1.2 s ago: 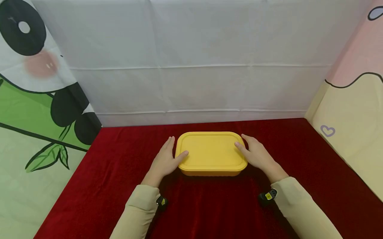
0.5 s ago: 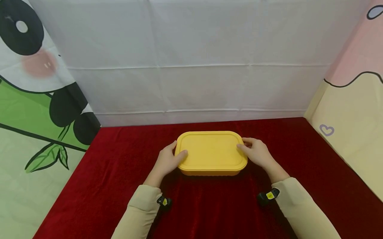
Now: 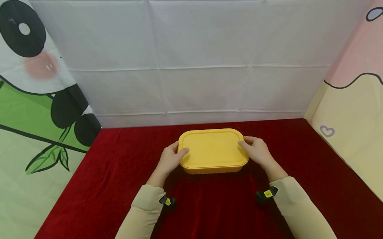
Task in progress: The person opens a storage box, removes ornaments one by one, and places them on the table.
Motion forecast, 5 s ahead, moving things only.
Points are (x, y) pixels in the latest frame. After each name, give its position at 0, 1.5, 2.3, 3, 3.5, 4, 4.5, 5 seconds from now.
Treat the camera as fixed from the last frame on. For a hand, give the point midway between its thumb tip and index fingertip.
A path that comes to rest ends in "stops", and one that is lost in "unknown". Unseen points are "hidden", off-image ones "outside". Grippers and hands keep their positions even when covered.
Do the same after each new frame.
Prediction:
yellow plastic lid: (213, 148) (211, 147) (202, 149) (197, 147) (190, 148) (181, 152) (173, 154) (168, 155)
left hand: (177, 144) (173, 143) (163, 144) (158, 143) (152, 145) (144, 148) (135, 149) (128, 149)
right hand: (236, 139) (237, 137) (228, 139) (222, 137) (215, 138) (207, 143) (200, 144) (195, 145)

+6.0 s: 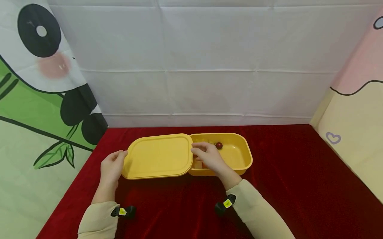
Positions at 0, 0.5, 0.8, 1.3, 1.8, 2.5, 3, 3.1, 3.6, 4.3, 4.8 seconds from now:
yellow plastic lid: (158, 156) (151, 157) (147, 157) (140, 159) (140, 161) (144, 165) stops
left hand: (119, 150) (114, 151) (111, 150) (105, 150) (107, 154) (112, 157) (114, 158) (114, 158) (118, 157) (141, 151) (157, 150)
right hand: (186, 147) (178, 147) (173, 146) (161, 152) (154, 158) unknown

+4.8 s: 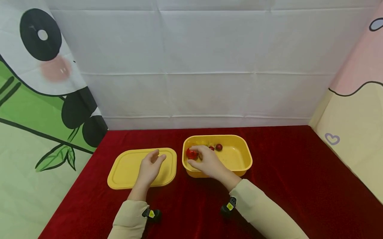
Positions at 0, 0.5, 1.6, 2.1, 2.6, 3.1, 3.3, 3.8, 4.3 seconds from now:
large glittery gold ball ornament: (205, 154) (205, 154) (204, 153) (204, 154) (204, 154) (206, 150) (211, 147) (217, 146) (222, 146)
left hand: (158, 152) (170, 152) (179, 153) stops
right hand: (183, 155) (191, 151) (197, 150) (197, 151) (198, 152) (201, 147) (206, 145) (212, 145) (218, 144)

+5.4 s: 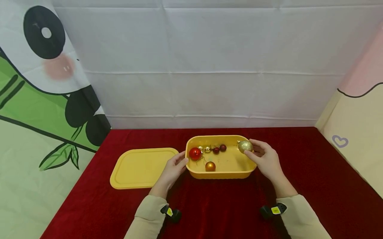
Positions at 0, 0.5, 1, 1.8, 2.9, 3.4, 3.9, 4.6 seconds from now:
large glittery gold ball ornament: (245, 147) (254, 144) (261, 144) (270, 146) (271, 153) stops
right hand: (241, 145) (250, 142) (257, 141) (267, 144) (267, 151) (266, 151) (268, 147) (264, 142)

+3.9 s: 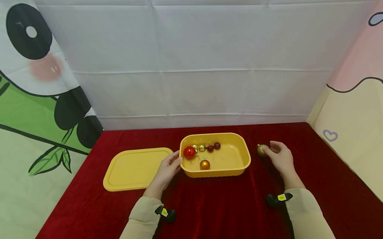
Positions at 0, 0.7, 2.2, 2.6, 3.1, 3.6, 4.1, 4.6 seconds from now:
right hand: (261, 144) (257, 139) (219, 144) (212, 147) (204, 150) (198, 154) (197, 158) (197, 161)

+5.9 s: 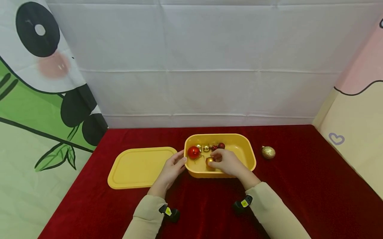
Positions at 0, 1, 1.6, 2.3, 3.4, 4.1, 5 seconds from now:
matte orange-gold ball ornament: (211, 162) (222, 154) (231, 152) (244, 145) (266, 138) (279, 137) (285, 141)
right hand: (204, 160) (216, 153) (226, 150) (239, 144) (261, 135) (274, 134) (280, 139)

